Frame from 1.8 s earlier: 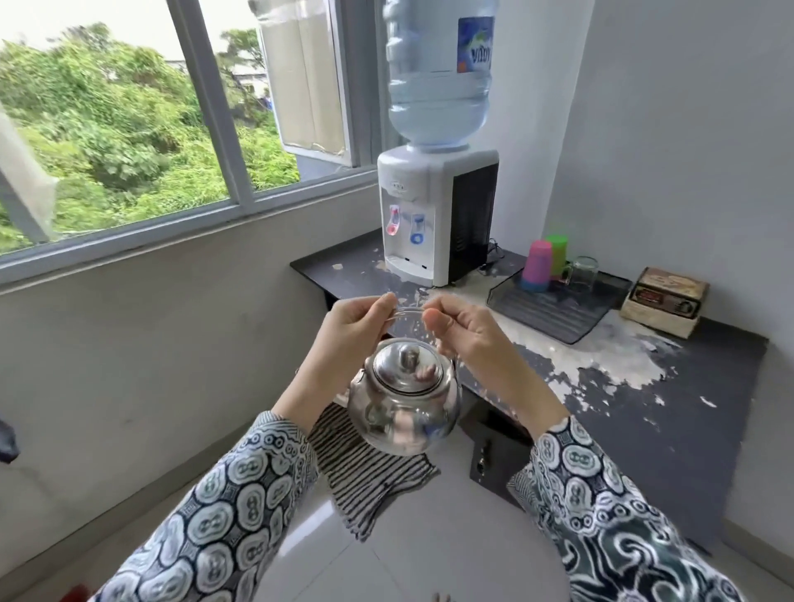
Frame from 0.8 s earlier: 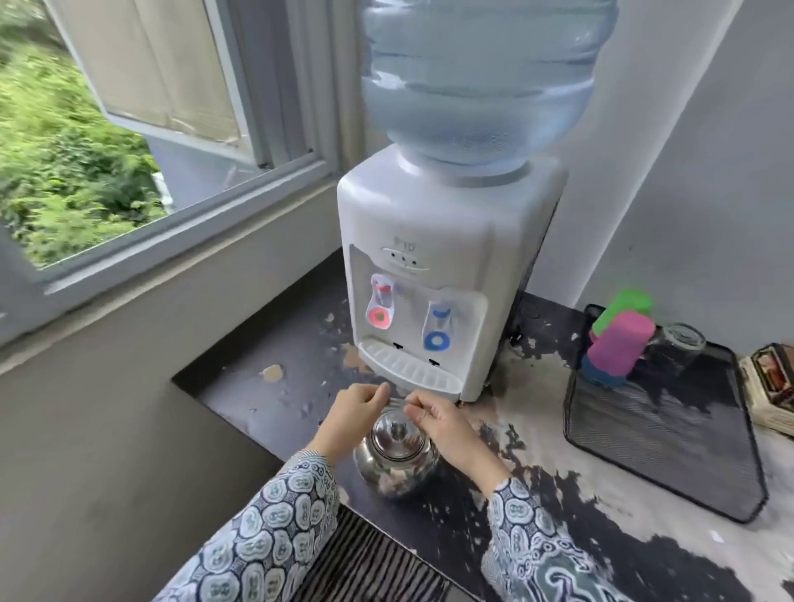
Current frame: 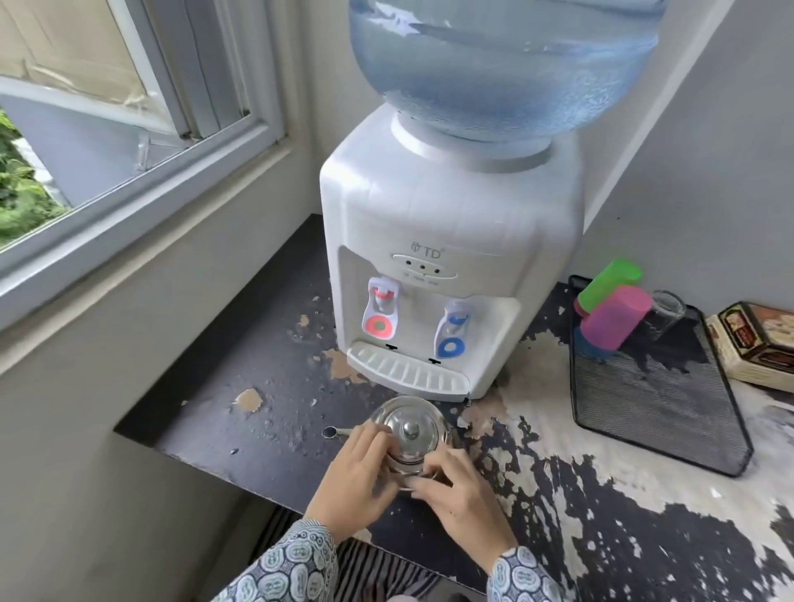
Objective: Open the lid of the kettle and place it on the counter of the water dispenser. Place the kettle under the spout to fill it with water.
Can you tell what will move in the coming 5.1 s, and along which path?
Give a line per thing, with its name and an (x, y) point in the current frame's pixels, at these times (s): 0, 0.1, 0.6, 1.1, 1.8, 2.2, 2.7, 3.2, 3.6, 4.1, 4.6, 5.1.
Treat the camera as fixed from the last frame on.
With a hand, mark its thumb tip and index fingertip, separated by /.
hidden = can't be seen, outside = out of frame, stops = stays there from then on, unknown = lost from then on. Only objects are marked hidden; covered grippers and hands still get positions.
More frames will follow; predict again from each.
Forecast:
small stainless steel kettle: (407, 444) (408, 444) (405, 449) (414, 447) (412, 452) (407, 444) (399, 445) (396, 443) (390, 432) (366, 362) (370, 350) (367, 352)
round steel kettle lid with knob: (411, 431) (411, 431) (408, 428) (410, 420) (417, 415) (474, 430) (468, 455) (474, 451) stops
left hand: (393, 477)/(396, 456) (390, 481)/(399, 455) (431, 469)/(396, 392) (438, 452)/(399, 387) (438, 459)/(401, 396) (425, 464)/(401, 398) (413, 469)/(403, 398) (400, 488)/(403, 390) (378, 482)/(388, 386) (358, 399)/(366, 323) (370, 375)/(369, 315) (362, 398)/(361, 307)
right hand: (413, 493)/(406, 485) (412, 492)/(398, 473) (392, 433)/(404, 381) (395, 407)/(397, 381) (402, 404)/(417, 407) (473, 413)/(487, 429) (458, 456)/(466, 451) (420, 430)/(428, 409) (416, 409)/(415, 391) (375, 343)/(397, 324) (353, 377)/(400, 314) (348, 372)/(394, 316)

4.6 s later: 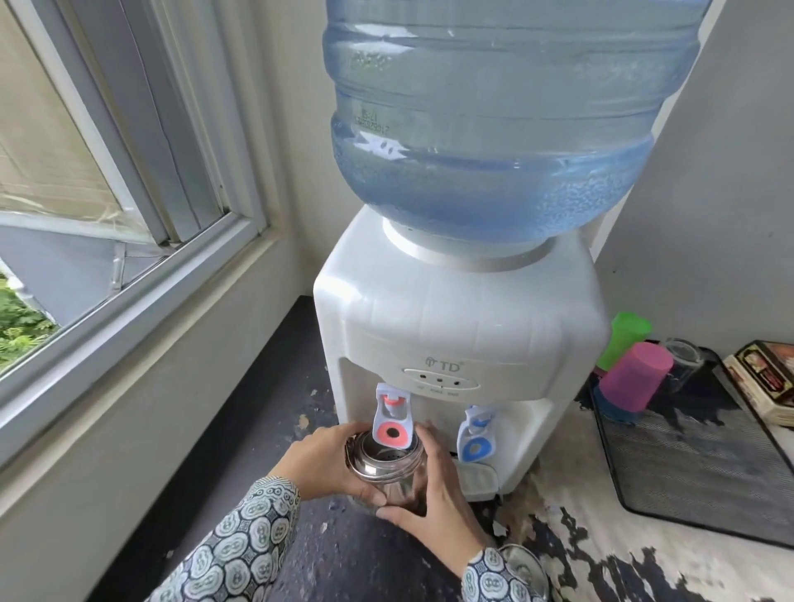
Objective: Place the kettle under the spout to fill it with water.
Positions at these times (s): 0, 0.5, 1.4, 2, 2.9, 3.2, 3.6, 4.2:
left hand: (391, 502)/(378, 418) (383, 529)/(369, 416) (385, 539)/(362, 416) stops
right hand: (372, 512)/(415, 419) (365, 504)/(407, 422) (396, 463)/(396, 437) (403, 477)/(399, 441) (405, 483)/(399, 439) (404, 483)/(400, 441) (405, 483)/(401, 440) (411, 425)/(412, 458)

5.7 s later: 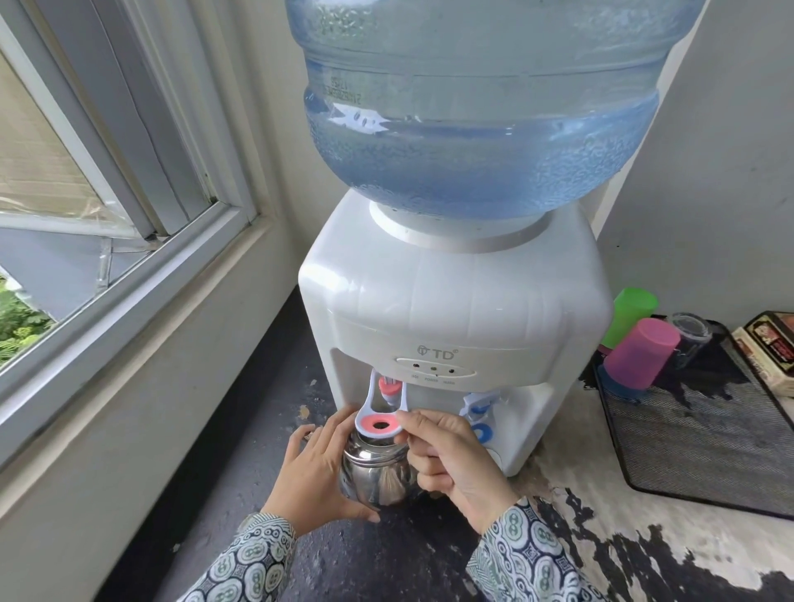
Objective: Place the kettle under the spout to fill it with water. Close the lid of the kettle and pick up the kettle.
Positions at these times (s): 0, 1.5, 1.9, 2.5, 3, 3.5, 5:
small stainless steel kettle: (378, 469) (388, 479) (409, 524) (416, 541) (412, 538) (402, 547) (406, 554)
round steel kettle lid with knob: (535, 574) (535, 574) (535, 574) (535, 574) (491, 535) (364, 552) (358, 568)
left hand: (389, 526)/(364, 409) (385, 553)/(355, 458) (401, 585)/(372, 517) outside/(384, 491) outside/(392, 501) outside/(395, 492) (392, 504)/(389, 494)
right hand: (394, 410)/(401, 441) (408, 467)/(425, 435) (432, 533)/(440, 490) (484, 511)/(483, 499) (506, 531)/(512, 520) (401, 521)/(409, 499) (405, 517)/(432, 536)

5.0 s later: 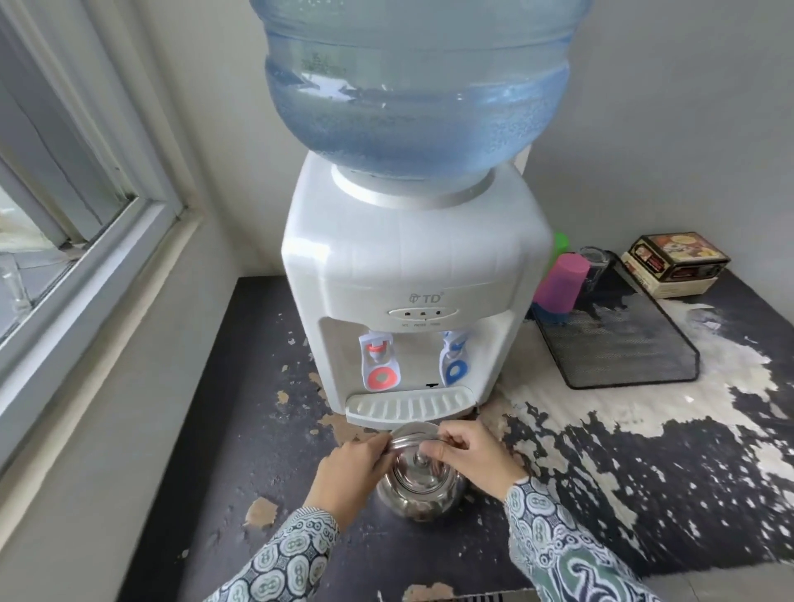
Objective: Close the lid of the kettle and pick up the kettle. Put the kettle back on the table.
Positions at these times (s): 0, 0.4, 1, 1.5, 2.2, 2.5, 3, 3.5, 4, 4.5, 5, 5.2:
small stainless steel kettle: (419, 478) (536, 533) outside hidden hidden hidden hidden hidden hidden outside outside outside
round steel kettle lid with knob: (419, 459) (660, 591) hidden hidden hidden hidden hidden hidden hidden hidden outside outside
left hand: (397, 444)/(390, 439) (518, 478)/(496, 482) outside unknown
right hand: (416, 444)/(438, 457) (551, 481)/(553, 488) outside unknown

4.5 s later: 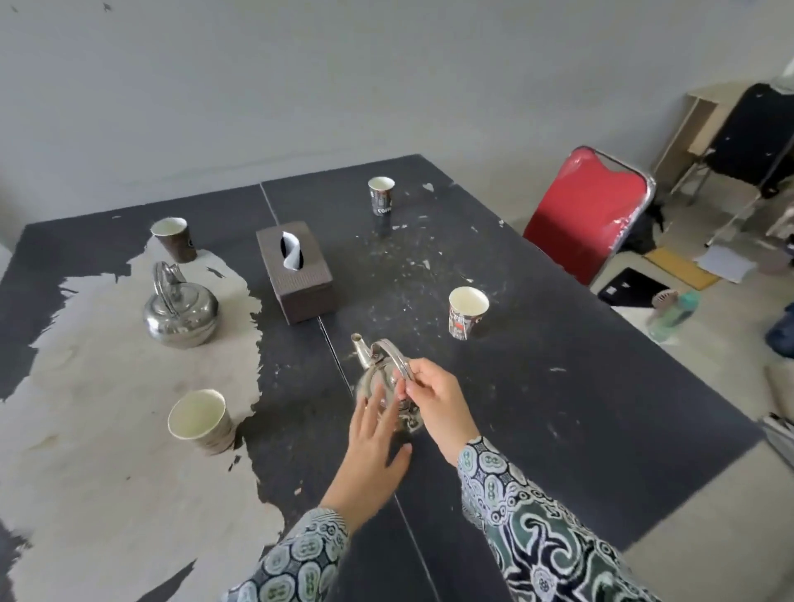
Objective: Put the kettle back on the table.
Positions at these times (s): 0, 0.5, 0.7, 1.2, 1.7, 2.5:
small stainless steel kettle: (390, 395) (398, 292) (395, 269) (409, 238) (411, 233) (423, 236)
round steel kettle lid with knob: (383, 386) (393, 289) (391, 265) (408, 233) (411, 228) (422, 225)
left hand: (408, 440)/(401, 381) (406, 343)/(401, 301) (402, 314)/(399, 280) (417, 276)/(417, 246) (419, 271)/(419, 245) (398, 249)/(399, 224)
right hand: (408, 386)/(391, 380) (408, 291)/(398, 291) (405, 265)/(395, 265) (424, 231)/(415, 231) (430, 225)/(420, 225) (430, 217)/(439, 216)

